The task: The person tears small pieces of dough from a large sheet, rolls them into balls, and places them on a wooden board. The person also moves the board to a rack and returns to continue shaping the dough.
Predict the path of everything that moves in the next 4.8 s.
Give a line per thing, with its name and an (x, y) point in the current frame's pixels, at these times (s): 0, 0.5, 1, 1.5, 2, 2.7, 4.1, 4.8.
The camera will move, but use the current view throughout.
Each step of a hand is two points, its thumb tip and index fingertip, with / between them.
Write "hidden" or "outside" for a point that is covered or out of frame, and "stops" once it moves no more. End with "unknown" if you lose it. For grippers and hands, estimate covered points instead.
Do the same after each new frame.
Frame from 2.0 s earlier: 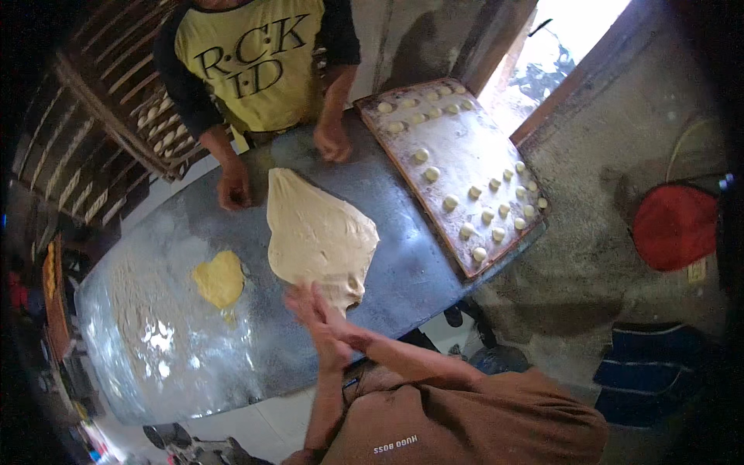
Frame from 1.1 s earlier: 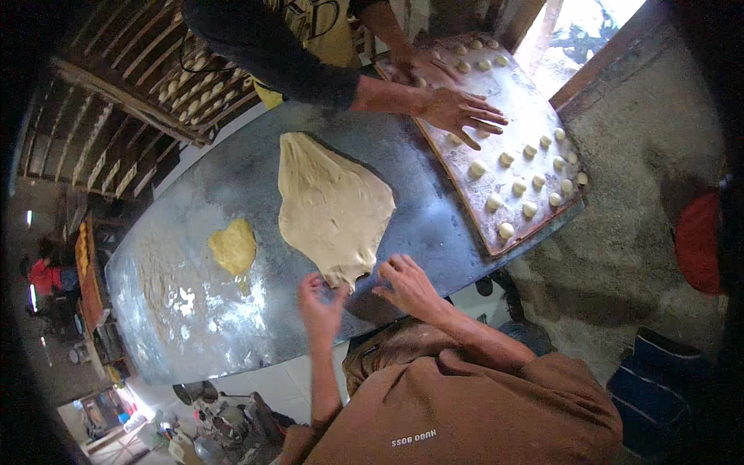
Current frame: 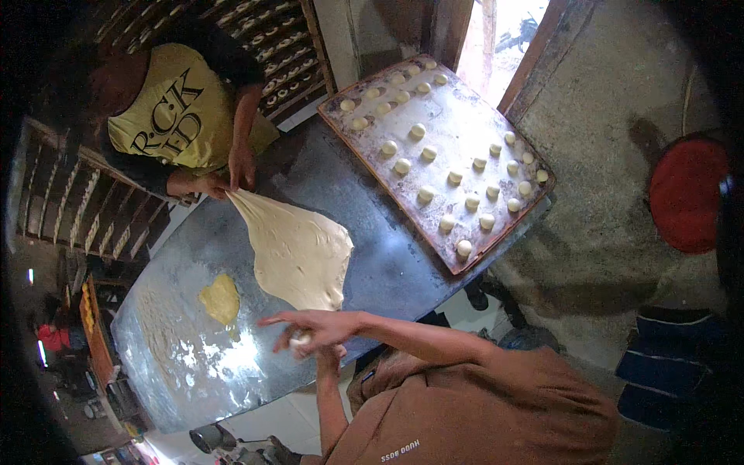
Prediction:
small dough ball: (301, 341) (407, 305) (375, 271) (382, 313) (383, 264) (395, 285) (459, 143) (459, 143)
small dough ball: hidden (304, 361) (275, 324) (315, 336) (274, 321) (298, 326) (446, 124) (446, 124)
left hand: (334, 329)/(337, 334) (309, 353)/(300, 345) (281, 314)/(272, 318) (312, 330)/(304, 331) (278, 313)/(272, 314) (308, 323)/(309, 312) (346, 320)/(334, 315) (339, 323)/(349, 325)
right hand: (291, 354)/(275, 346) (401, 302)/(396, 278) (373, 284)/(375, 267) (375, 310)/(377, 305) (382, 272)/(383, 256) (400, 292)/(402, 285) (345, 306)/(343, 321) (305, 349)/(306, 350)

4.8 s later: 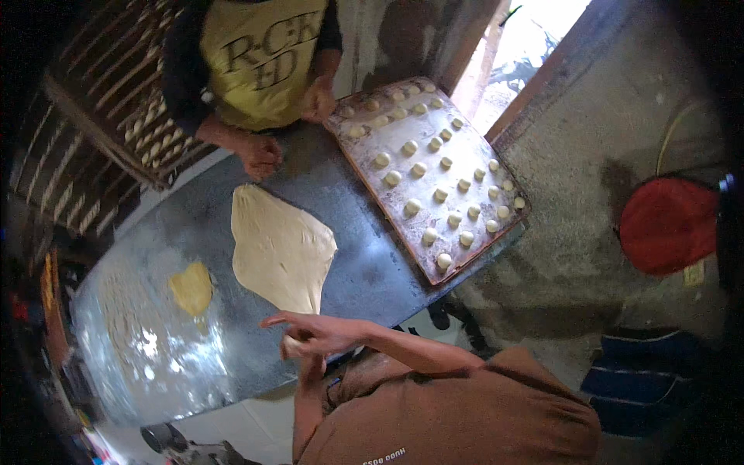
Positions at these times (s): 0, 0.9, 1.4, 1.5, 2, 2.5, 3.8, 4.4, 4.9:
small dough ball: (292, 344) (365, 290) (344, 309) (375, 297) (351, 297) (392, 287) (451, 128) (451, 128) hidden
small dough ball: hidden (252, 332) (279, 338) (255, 335) (261, 338) (326, 258) (442, 138) (442, 138) hidden
small dough ball: hidden hidden hidden hidden hidden hidden hidden (318, 328) (337, 315)
left hand: (311, 326)/(321, 329) (245, 325)/(237, 325) (279, 326)/(273, 328) (259, 325)/(253, 326) (264, 328)/(256, 324) (334, 260)/(342, 236) (299, 311)/(288, 301) (307, 298)/(314, 302) (358, 374)/(355, 366)
right hand: (285, 347)/(283, 348) (362, 292)/(367, 281) (339, 299)/(344, 291) (372, 304)/(375, 294) (356, 291)/(358, 285) (391, 303)/(388, 294) (343, 302)/(332, 316) (322, 344)/(327, 340) (271, 339)/(286, 349)

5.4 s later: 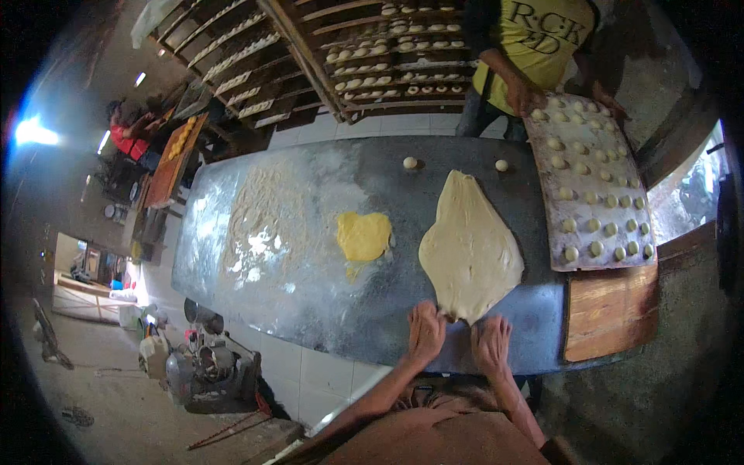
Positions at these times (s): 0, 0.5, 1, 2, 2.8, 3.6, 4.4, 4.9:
small dough ball: (501, 332) (519, 329) (514, 331) (496, 356) (519, 320) hidden hidden hidden
small dough ball: hidden (376, 305) (397, 317) (423, 334) hidden (369, 360) hidden hidden
left hand: (441, 316)/(433, 307) (384, 307)/(378, 304) (404, 321)/(398, 312) (429, 336)/(422, 331) (395, 329)/(394, 329) (322, 428)/(321, 427) (248, 426)/(250, 430) (183, 376)/(186, 377)
right hand: (482, 334)/(489, 325) (517, 307)/(524, 300) (513, 323)/(522, 320) (495, 351)/(503, 345) (514, 316)/(520, 307) (328, 411)/(325, 398) (169, 369)/(169, 363) (131, 319)/(132, 315)

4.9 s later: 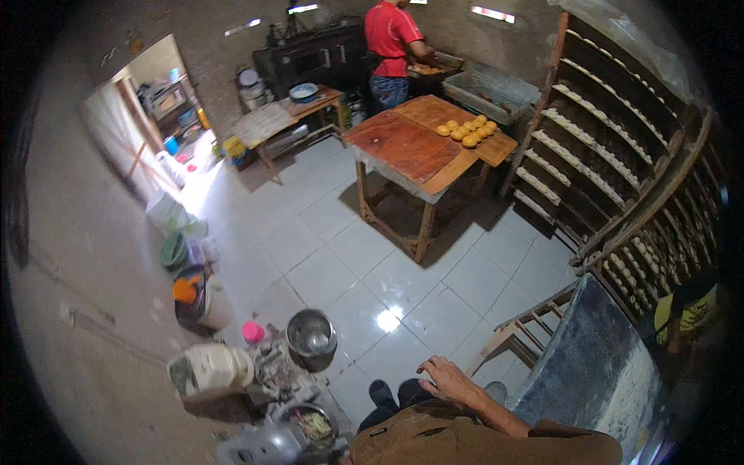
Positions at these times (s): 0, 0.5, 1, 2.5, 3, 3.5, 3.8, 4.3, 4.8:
floured wooden boards: (263, 124) (263, 124) (263, 124) hidden (260, 115) (247, 126) (246, 138) (245, 157) (239, 127)
floured wooden board: (263, 122) (263, 122) (263, 122) (255, 113) (258, 111) (263, 121) (276, 113) hidden hidden
left hand: (348, 439)/(348, 439) (276, 276)/(276, 278) (262, 236)/(262, 241) (236, 131)/(245, 142) (240, 127)/(251, 135) (245, 140)/(252, 147) (265, 144)/(260, 157) (286, 179)/(279, 190) (290, 165)/(277, 175)
right hand: (421, 382)/(422, 371) (365, 233)/(369, 229) (305, 160)/(308, 157) (261, 142)/(264, 147) (254, 134)/(262, 139) (234, 150)/(235, 154) (231, 156)/(233, 163) (227, 135)/(225, 142) (232, 120)/(219, 126)

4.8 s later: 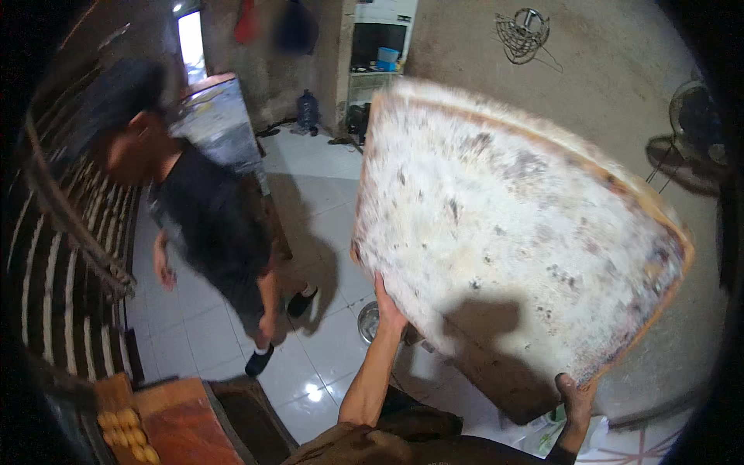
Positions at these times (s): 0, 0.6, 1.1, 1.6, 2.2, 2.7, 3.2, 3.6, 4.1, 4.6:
floured wooden boards: (511, 238) (408, 128) (323, 90) (298, 78) (234, 76) (234, 85) (237, 77) stops
small dough ball: hidden hidden (222, 85) (222, 85) (222, 85) (222, 85) (222, 85) (222, 85) (279, 113) (260, 116)
small dough ball: hidden (227, 96) (227, 96) (227, 96) (227, 96) (227, 96) (227, 96) (227, 96) (262, 124) (250, 129)
left hand: (377, 272)/(403, 261) (319, 156)/(340, 156) (286, 101)/(292, 101) (271, 90)/(274, 92) (218, 79)/(213, 87) (205, 88)/(196, 97) (234, 82)/(223, 90) (237, 89)/(232, 91) (257, 114)/(256, 113) (247, 119)/(245, 119)
right hand: (560, 373)/(579, 351) (471, 265)/(472, 271) (386, 122)/(387, 130) (334, 86)/(337, 92) (271, 72)/(271, 76) (263, 77)/(265, 78) (275, 68)/(280, 70) (264, 80)/(263, 81) (267, 96)/(265, 93) (255, 98)/(255, 95)

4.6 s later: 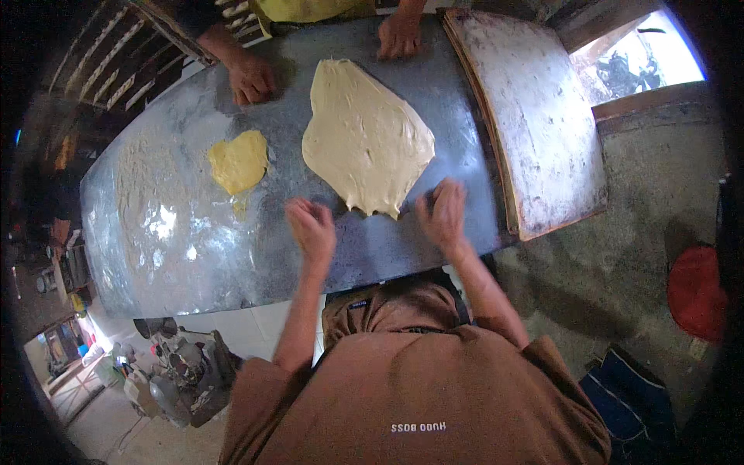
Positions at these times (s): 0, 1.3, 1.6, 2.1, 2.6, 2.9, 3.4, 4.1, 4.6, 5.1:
small dough ball: (430, 207) (541, 220) stops
small dough ball: (312, 216) (534, 188) stops
small dough ball: hidden hidden hidden hidden (324, 225) (433, 250) (457, 235) (465, 210) (436, 239) (469, 225)
small dough ball: hidden hidden hidden hidden hidden (320, 265) (307, 232) (301, 230) (307, 250) (318, 249)
left hand: (319, 207)/(310, 205) (419, 237)/(401, 215) (356, 212)/(345, 198) (368, 198)/(389, 206) (375, 262)/(371, 259) (330, 278)/(326, 257) (307, 227)/(300, 224) (315, 225)/(305, 222) (321, 243)/(309, 233) (323, 256)/(313, 240)
right hand: (429, 203)/(438, 202) (506, 256)/(531, 231) (429, 256)/(426, 243) (379, 226)/(380, 226) (315, 234)/(306, 232) (421, 245)/(417, 230) (445, 228)/(457, 225) (459, 203)/(465, 196) (444, 225)/(447, 221) (464, 235)/(471, 209)

